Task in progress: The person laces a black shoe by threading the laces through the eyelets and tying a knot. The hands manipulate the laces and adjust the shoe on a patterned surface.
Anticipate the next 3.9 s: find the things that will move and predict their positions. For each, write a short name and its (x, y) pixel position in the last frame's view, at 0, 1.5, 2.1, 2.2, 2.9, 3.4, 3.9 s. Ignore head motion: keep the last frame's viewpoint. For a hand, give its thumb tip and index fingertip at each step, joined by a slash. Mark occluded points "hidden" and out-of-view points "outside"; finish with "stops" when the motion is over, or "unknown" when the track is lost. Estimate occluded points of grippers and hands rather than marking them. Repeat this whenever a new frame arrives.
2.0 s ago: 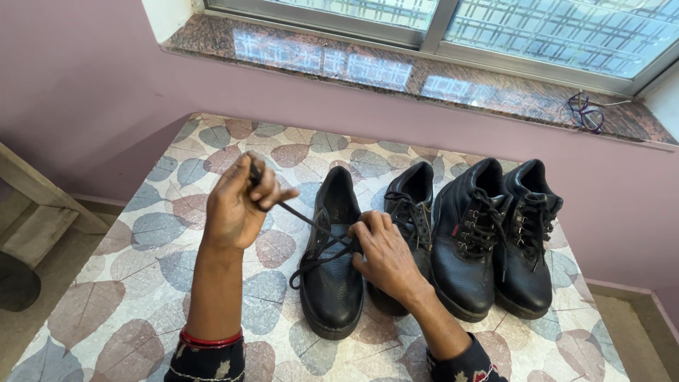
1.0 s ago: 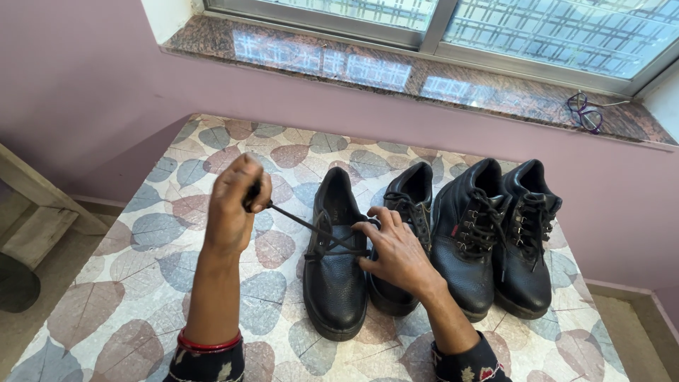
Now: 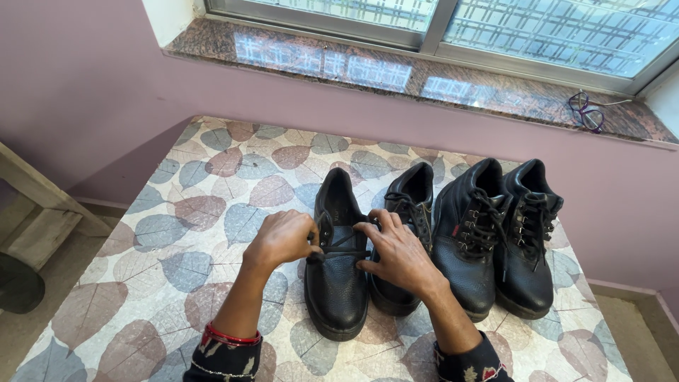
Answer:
black shoelace: (330, 248) (340, 246) (342, 245) (339, 247) (343, 242) (352, 244) (360, 254)
left hand: (316, 256)/(312, 250) (339, 257)/(339, 252) (336, 259)/(338, 243) (333, 259)/(335, 244) (349, 247)/(344, 238) (359, 236)/(378, 183) (367, 219)/(385, 185)
right hand: (359, 269)/(358, 223) (360, 264)/(362, 223) (366, 260)/(359, 224) (364, 254)/(360, 223) (362, 250)/(360, 225) (382, 239)/(373, 229) (365, 242)/(370, 215)

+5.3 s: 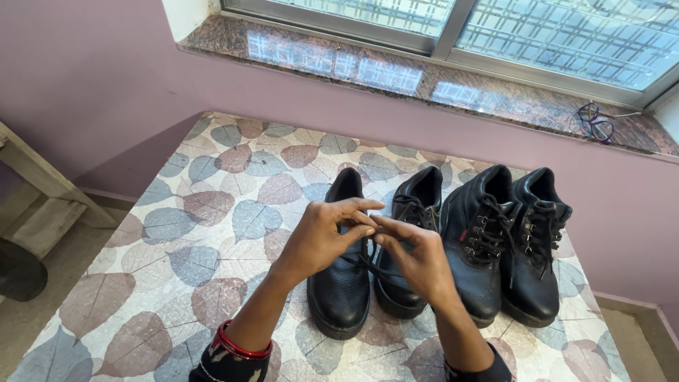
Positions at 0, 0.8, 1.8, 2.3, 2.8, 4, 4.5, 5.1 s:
black shoelace: (366, 253) (342, 246) (328, 247) (324, 238) (321, 241) (334, 246) (326, 240) (330, 242)
left hand: (374, 231)/(383, 202) (331, 248)/(317, 245) (320, 247)/(317, 242) (305, 230)/(303, 230) (307, 199)/(306, 197) (325, 249)/(313, 244) (304, 205)/(297, 212) (316, 224)/(298, 231)
right hand: (377, 241)/(375, 215) (352, 240)/(352, 232) (332, 247)/(335, 241) (352, 245)/(334, 230) (370, 234)/(349, 222) (371, 235)/(359, 225) stops

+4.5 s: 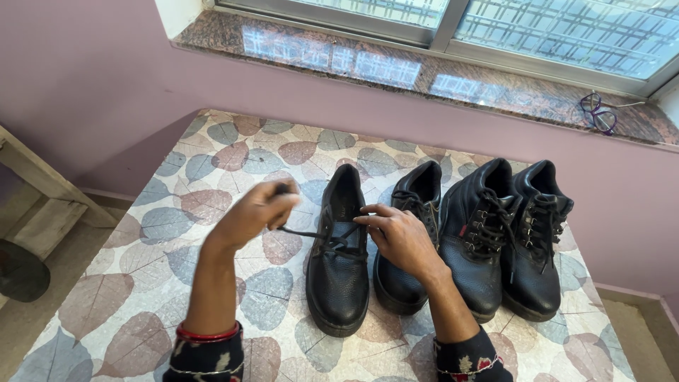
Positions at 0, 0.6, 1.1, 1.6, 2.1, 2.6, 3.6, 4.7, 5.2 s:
black shoelace: (323, 237) (328, 239) (334, 240) (352, 242) (354, 246) (345, 204) (362, 241) (327, 211) (339, 235)
left hand: (300, 202)/(293, 209) (312, 221)/(295, 229) (328, 244)/(327, 168) (357, 252)/(376, 177) (357, 250)/(382, 181) (260, 191)/(264, 173) (353, 241)/(354, 232) (239, 155)/(243, 160) (329, 218)/(327, 207)
right hand: (368, 230)/(357, 220) (368, 230)/(358, 221) (373, 230)/(363, 209) (356, 237)/(354, 221) (358, 243)/(358, 230) (566, 206)/(555, 210) (371, 241)/(372, 238) (361, 240)/(366, 228) (372, 240)/(361, 222)

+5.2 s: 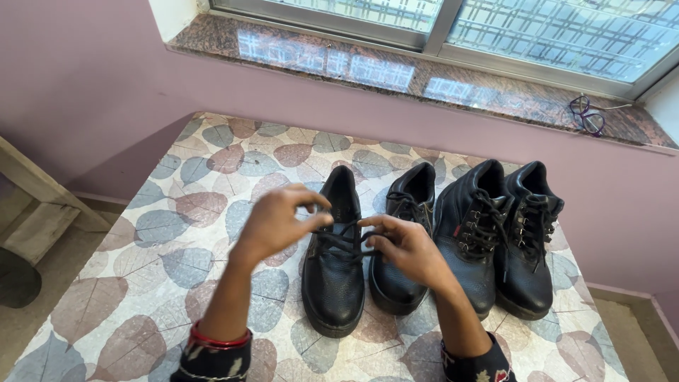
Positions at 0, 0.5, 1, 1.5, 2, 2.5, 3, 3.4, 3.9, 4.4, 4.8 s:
black low-cut leather shoe: (334, 257) (337, 256) (336, 257) (335, 257) (336, 256) (336, 257) (334, 257) (332, 255) (334, 288) stops
black shoelace: (335, 237) (337, 238) (340, 236) (334, 220) (324, 219) (341, 240) (338, 237) (338, 236) (360, 225) (364, 244) (372, 223)
left hand: (326, 219)/(324, 208) (325, 244)/(320, 236) (330, 227)/(327, 226) (298, 185)/(294, 186) (265, 156)/(267, 158) (333, 239)/(326, 232) (336, 213)/(326, 211) (336, 206)/(327, 205) (373, 240)/(358, 172) (378, 260)/(369, 182) (360, 228)/(359, 220)
right hand: (369, 242)/(358, 224) (362, 231)/(353, 205) (350, 243)/(350, 218) (355, 244)/(358, 219) (358, 248)/(360, 226) (356, 252)/(362, 229) (354, 255)/(362, 229) (356, 258)/(364, 230) (366, 235)/(364, 213) (361, 246)/(365, 232) (468, 201)/(468, 201)

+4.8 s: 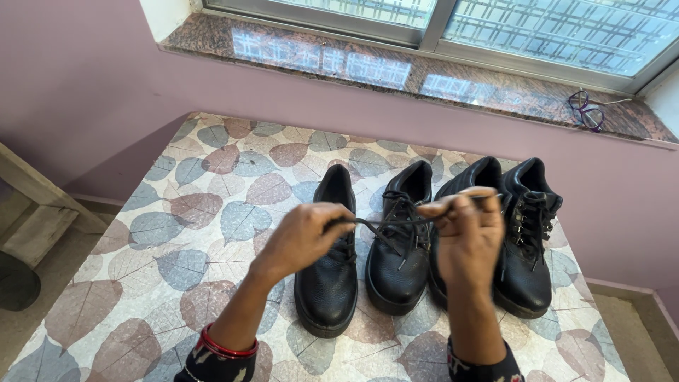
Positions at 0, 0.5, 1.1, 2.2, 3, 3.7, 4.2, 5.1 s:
black shoelace: (366, 223) (371, 235) (339, 236) (323, 232) (321, 231) (308, 224) (329, 238) (319, 232)
left hand: (354, 227)/(353, 220) (361, 260)/(365, 249) (318, 228)/(311, 227) (315, 228)/(311, 229) (311, 229)/(312, 227) (256, 170)/(261, 169) (314, 239)/(307, 236) (306, 200)/(299, 205)
right hand: (462, 199)/(462, 199) (531, 200)/(527, 203) (360, 224)/(359, 217) (327, 237)/(331, 230) (320, 238)/(319, 216) (323, 235)/(326, 218) (358, 225)/(348, 212) (353, 225)/(347, 214)

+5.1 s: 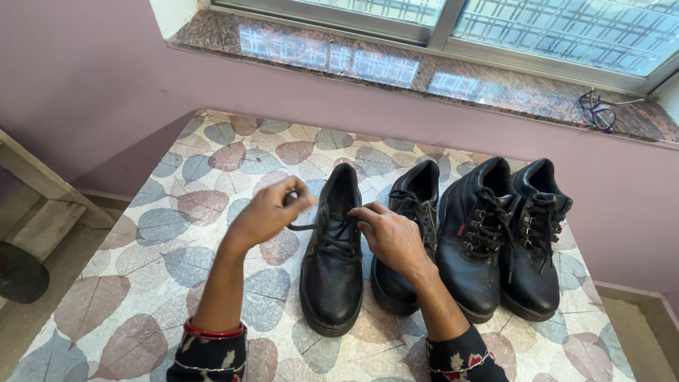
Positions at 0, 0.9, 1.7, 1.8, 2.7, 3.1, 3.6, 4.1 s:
black shoelace: (326, 230) (331, 237) (328, 232) (328, 232) (348, 227) (351, 242) (351, 213) (358, 224)
left hand: (314, 198)/(306, 204) (312, 210)/(305, 215) (300, 203)/(292, 213) (302, 205)/(292, 214) (351, 251)/(360, 184) (352, 251)/(373, 179) (306, 223)/(311, 215) (343, 231)/(344, 225)
right hand: (359, 224)/(354, 213) (360, 224)/(354, 214) (361, 224)/(356, 214) (362, 224)/(356, 214) (363, 221)/(360, 201) (350, 242)/(350, 230) (500, 182)/(497, 177) (376, 226)/(373, 221)

